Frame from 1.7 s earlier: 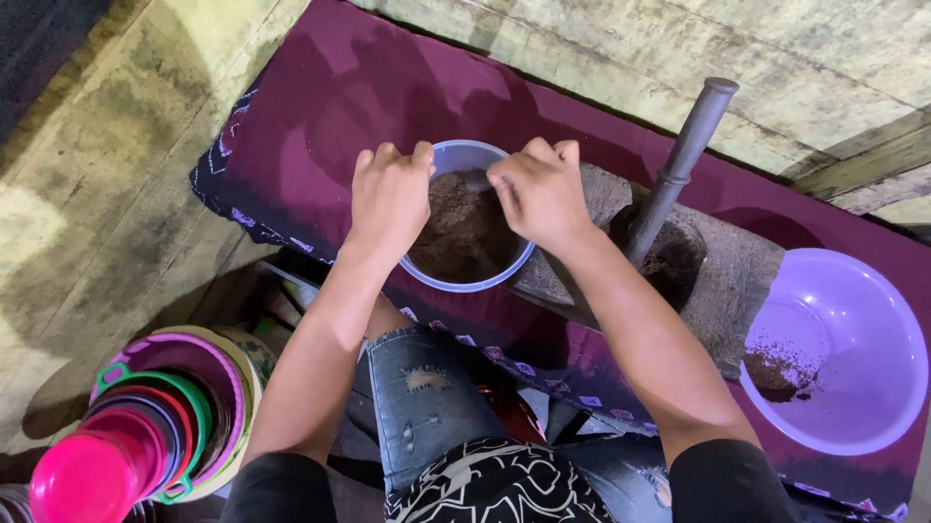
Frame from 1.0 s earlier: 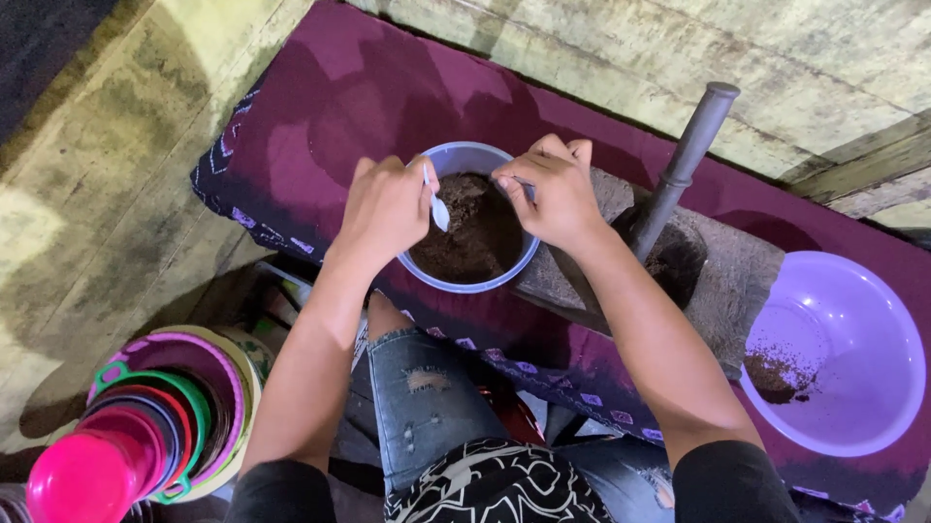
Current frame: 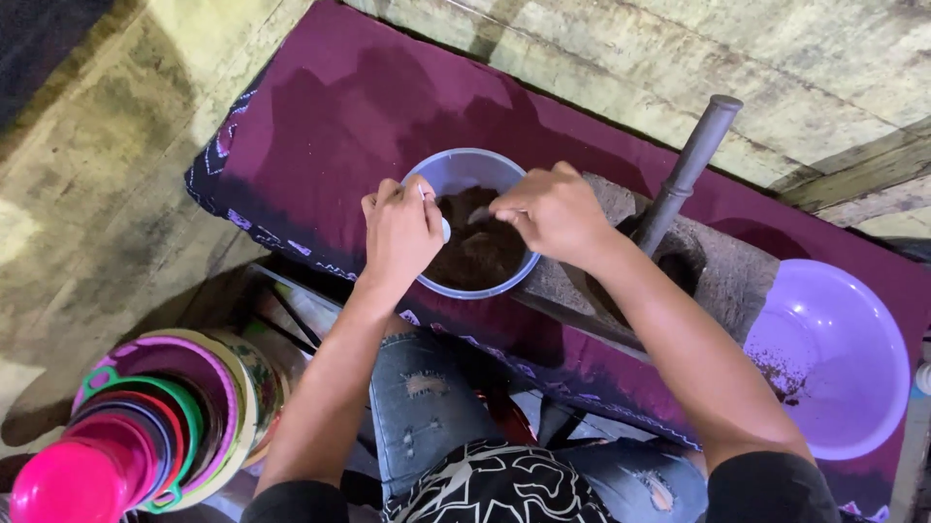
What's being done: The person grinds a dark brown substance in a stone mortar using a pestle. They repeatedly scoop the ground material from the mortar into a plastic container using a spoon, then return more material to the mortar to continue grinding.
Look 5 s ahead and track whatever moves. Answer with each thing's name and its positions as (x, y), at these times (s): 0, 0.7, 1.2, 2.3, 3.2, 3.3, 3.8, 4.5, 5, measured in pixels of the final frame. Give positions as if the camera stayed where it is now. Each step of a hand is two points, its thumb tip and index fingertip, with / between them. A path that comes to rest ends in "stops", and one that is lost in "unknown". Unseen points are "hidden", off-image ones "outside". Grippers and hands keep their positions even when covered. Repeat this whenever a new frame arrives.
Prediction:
metal spoon: (484, 214) (485, 220) (486, 225) (466, 212) (468, 220) (468, 220) (469, 225) (468, 201) (465, 195)
left hand: (430, 200)/(427, 205) (427, 202)/(427, 202) (426, 203)/(426, 200) (414, 202)/(422, 197) stops
right hand: (500, 216)/(496, 217) (468, 193)/(483, 206) (486, 223)/(491, 229) (473, 206)/(468, 213) (472, 223)/(485, 231) (474, 219)/(489, 238) (448, 237)/(464, 248) (473, 178)/(467, 187) (473, 184)/(469, 190)

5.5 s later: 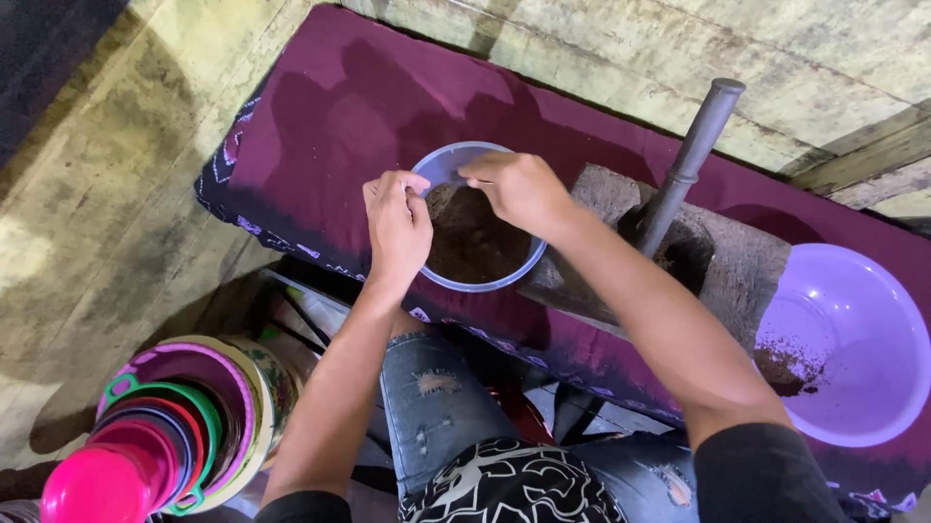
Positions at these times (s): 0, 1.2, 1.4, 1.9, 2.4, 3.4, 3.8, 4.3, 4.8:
metal spoon: (463, 183) (467, 196) (468, 199) (466, 206) (474, 211) (485, 192) (449, 205) (450, 212) (450, 218)
right hand: (470, 177)/(465, 184) (487, 196)/(490, 215) (476, 182)/(472, 195) (468, 197)/(475, 203) (473, 233)/(483, 249) (493, 169)/(486, 183) (453, 199)/(459, 203) (476, 211)/(496, 223) (452, 225)/(452, 225)

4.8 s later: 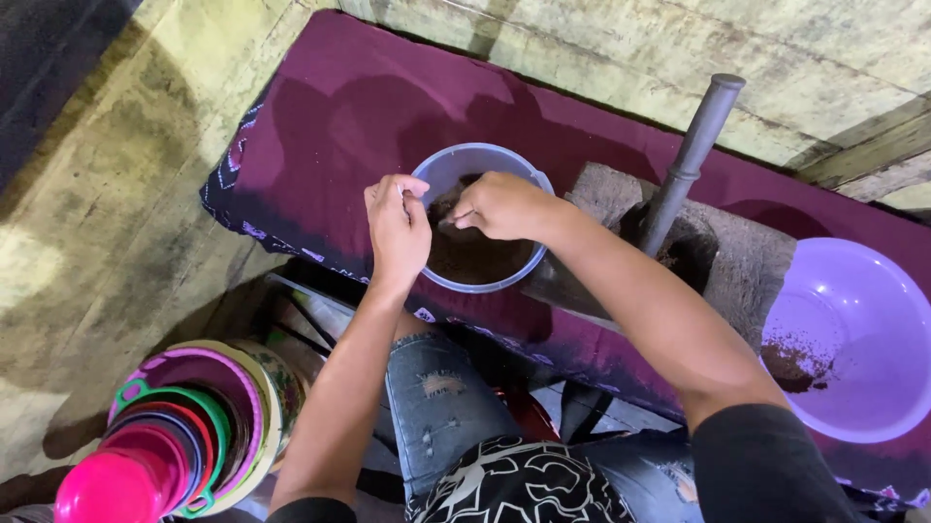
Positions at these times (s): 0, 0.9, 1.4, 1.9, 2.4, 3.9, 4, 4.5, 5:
metal spoon: (451, 219) (484, 239) (460, 195) (486, 217) hidden hidden hidden (464, 176) hidden
right hand: (453, 226)/(453, 227) (488, 232)/(498, 238) (456, 189)/(453, 192) (502, 213)/(490, 217) (492, 243)/(489, 259) (498, 228)/(506, 248) (503, 225)/(509, 246) (491, 176)/(489, 174) (520, 211)/(529, 232)

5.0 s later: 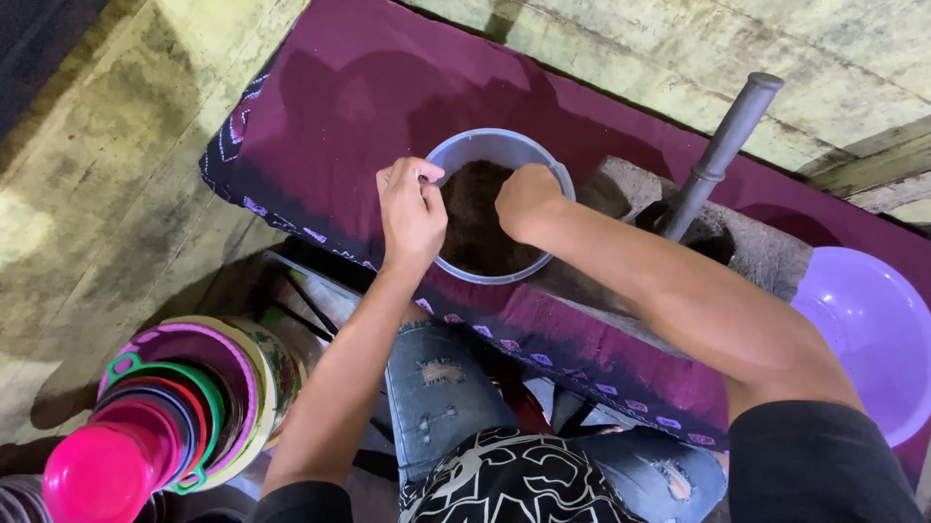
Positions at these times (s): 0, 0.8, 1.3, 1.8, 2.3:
metal spoon: hidden hidden (495, 183) (494, 147) hidden
right hand: (536, 202)/(543, 223) (505, 251)/(524, 250) (517, 178)/(538, 192) (540, 155)/(531, 163) (511, 192)/(517, 215)

